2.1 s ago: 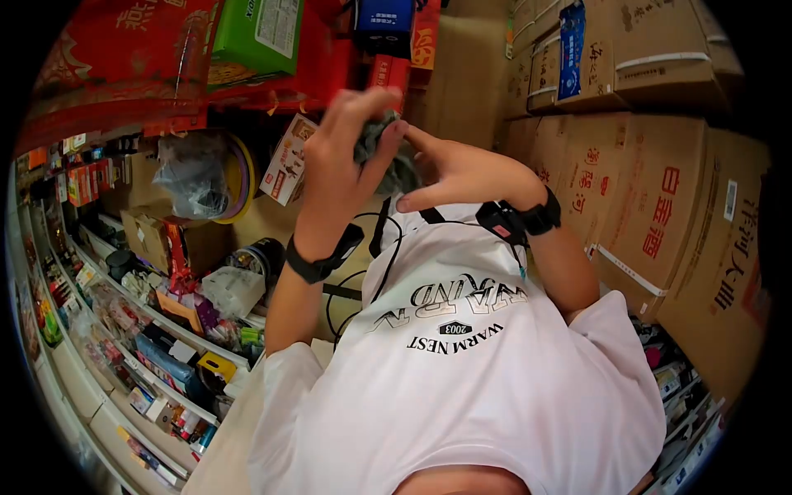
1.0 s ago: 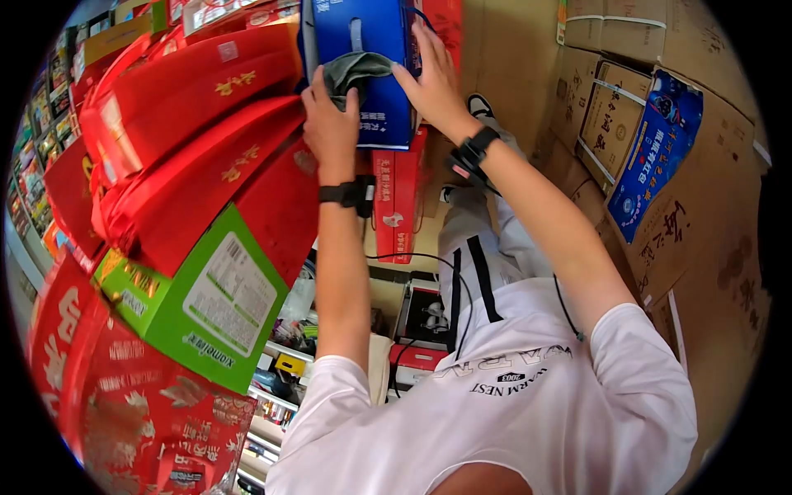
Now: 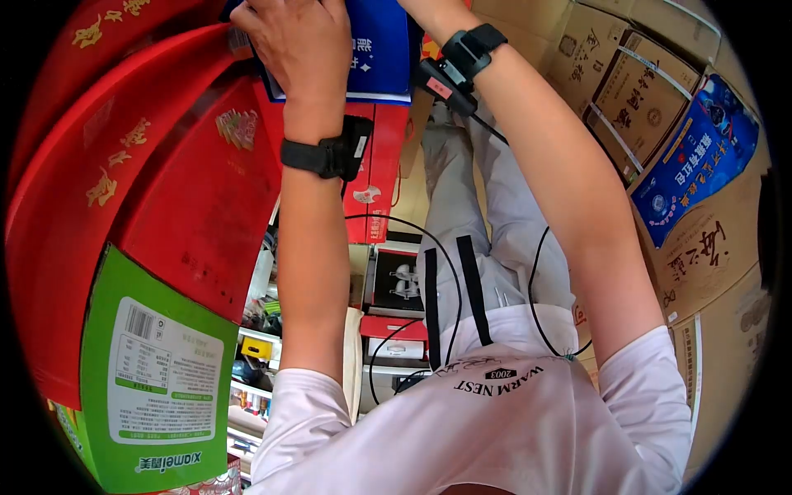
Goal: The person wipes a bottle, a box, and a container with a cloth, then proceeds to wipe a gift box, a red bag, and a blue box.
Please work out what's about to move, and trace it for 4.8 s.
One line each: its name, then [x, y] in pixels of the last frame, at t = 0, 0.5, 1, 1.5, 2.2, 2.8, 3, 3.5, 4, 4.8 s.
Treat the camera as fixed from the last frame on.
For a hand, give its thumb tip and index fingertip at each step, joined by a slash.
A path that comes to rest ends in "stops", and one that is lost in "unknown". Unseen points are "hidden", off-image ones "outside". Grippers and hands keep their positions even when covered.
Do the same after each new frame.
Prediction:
grey-green cloth: hidden hidden hidden hidden [328, 56] [345, 56] [357, 30] [352, 44] [350, 69] [429, 158]
blue carton with plastic handle: [369, 49] [321, 34] [368, 45] [403, 56] outside outside outside outside outside outside
blue and white gift bag: [371, 98] [330, 106] [392, 65] [440, 40] [445, 10] outside outside outside outside [499, 107]

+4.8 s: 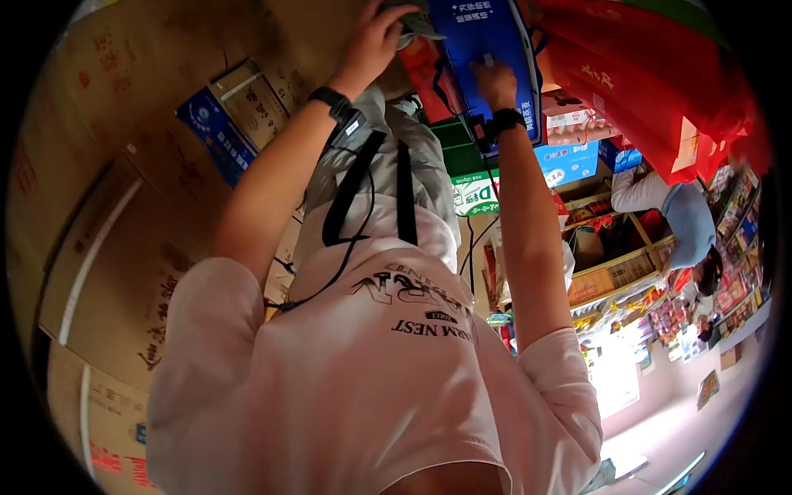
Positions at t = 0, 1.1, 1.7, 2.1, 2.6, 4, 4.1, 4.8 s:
grey-green cloth: [416, 22] [330, 100] [312, 109] [313, 109] [334, 87] [478, 157] [451, 83] [429, 88]
blue carton with plastic handle: [488, 59] [533, 104] [560, 126] [570, 147] [582, 151] [549, 157] [545, 152] [518, 148]
left hand: [405, 25]/[424, 12] [323, 104]/[327, 88] [305, 107]/[310, 92] [306, 106]/[310, 90] [317, 77]/[317, 62] [476, 166]/[481, 127] [460, 95]/[464, 81] [458, 79]/[461, 57]
right hand: [470, 61]/[485, 66] [545, 134]/[542, 143] [577, 175]/[574, 188] [600, 216]/[597, 231] [608, 229]/[605, 244] [565, 239]/[579, 280] [554, 213]/[571, 254] [523, 211]/[524, 219]

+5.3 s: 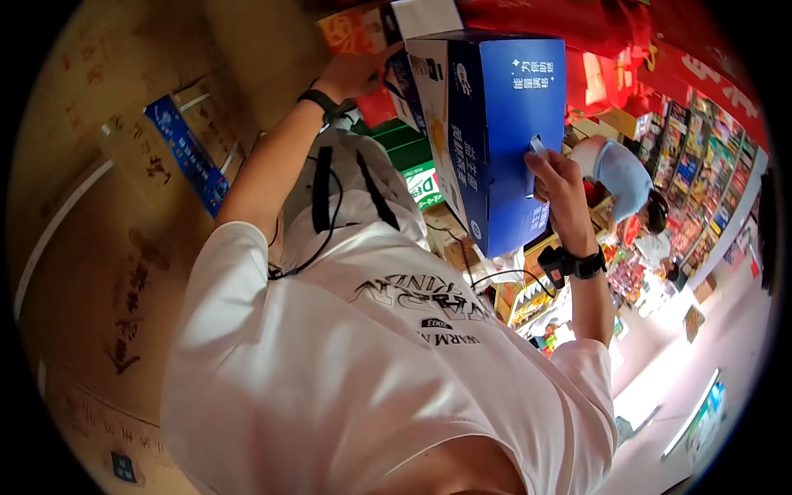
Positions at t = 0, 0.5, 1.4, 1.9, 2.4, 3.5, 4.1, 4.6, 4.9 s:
grey-green cloth: hidden hidden [398, 65] [403, 49] [397, 40] [396, 36] [377, 50] [319, 84] [304, 99]
blue carton with plastic handle: [501, 139] [506, 110] [486, 78] [483, 92] [452, 82] [441, 80] [441, 72] stops
blue and white gift bag: [406, 77] [421, 64] [411, 84] [421, 99] [414, 93] [399, 78] stops
left hand: [379, 78]/[393, 45] [394, 70]/[408, 56] [401, 67]/[405, 54] [403, 49]/[408, 36] [393, 47]/[399, 32] [403, 39]/[404, 18] [383, 49]/[380, 22] [318, 70]/[303, 53] [305, 86]/[292, 76]
right hand: [534, 152]/[536, 167] [544, 111]/[546, 134] [518, 66]/[524, 85] [510, 84]/[516, 101] [458, 67]/[458, 81] [428, 58]/[442, 44] [550, 82]/[543, 72] [653, 157]/[658, 165] [390, 173]/[382, 157]

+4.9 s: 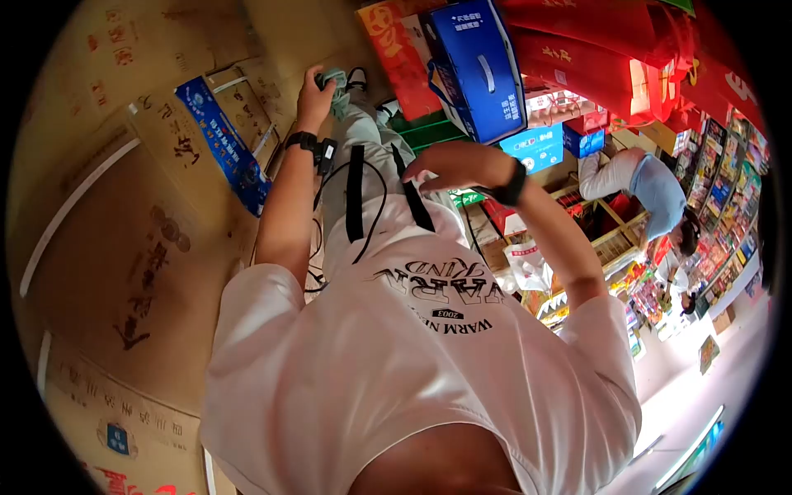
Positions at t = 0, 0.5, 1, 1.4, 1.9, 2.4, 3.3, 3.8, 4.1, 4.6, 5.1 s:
grey-green cloth: [334, 89] [364, 62] [390, 23] [409, 75] [411, 60] [383, 14] [423, 6] [451, 3] [429, 9] [442, 0] outside
left hand: [335, 76]/[321, 65] [370, 53]/[361, 44] [397, 34]/[399, 15] [402, 81]/[417, 74] [408, 71]/[418, 57] [375, 25]/[388, 9] [440, 3]/[454, 1] [446, 5]/outside [428, 12]/[435, 6] [440, 4]/outside [450, 5]/outside
right hand: [422, 169]/[414, 152] [440, 39]/[462, 15] [444, 38]/[463, 15] [458, 37]/[462, 17] unknown

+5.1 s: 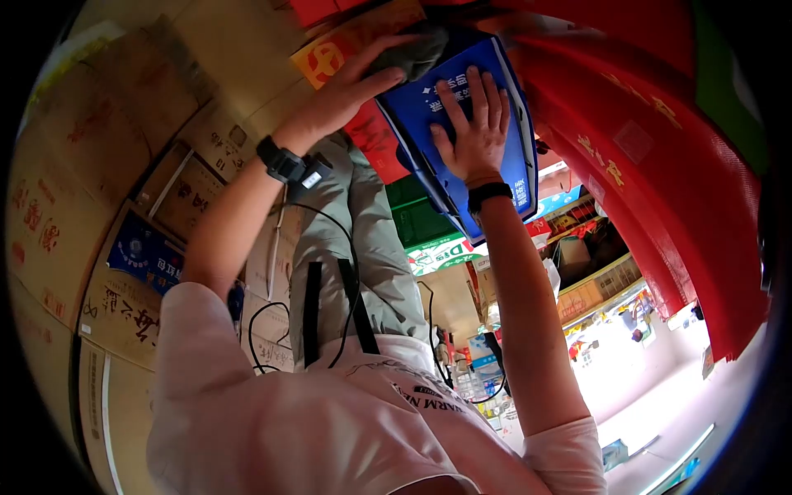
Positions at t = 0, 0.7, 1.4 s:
grey-green cloth: [412, 54] [356, 87] hidden
blue carton with plastic handle: [464, 130] [464, 130] [469, 155]
blue and white gift bag: [408, 155] [408, 155] [408, 183]
left hand: [405, 76]/[417, 40] [360, 87]/[347, 64] [382, 99]/[353, 63]
right hand: [431, 118]/[435, 81] [433, 119]/[437, 80] [518, 146]/[523, 128]

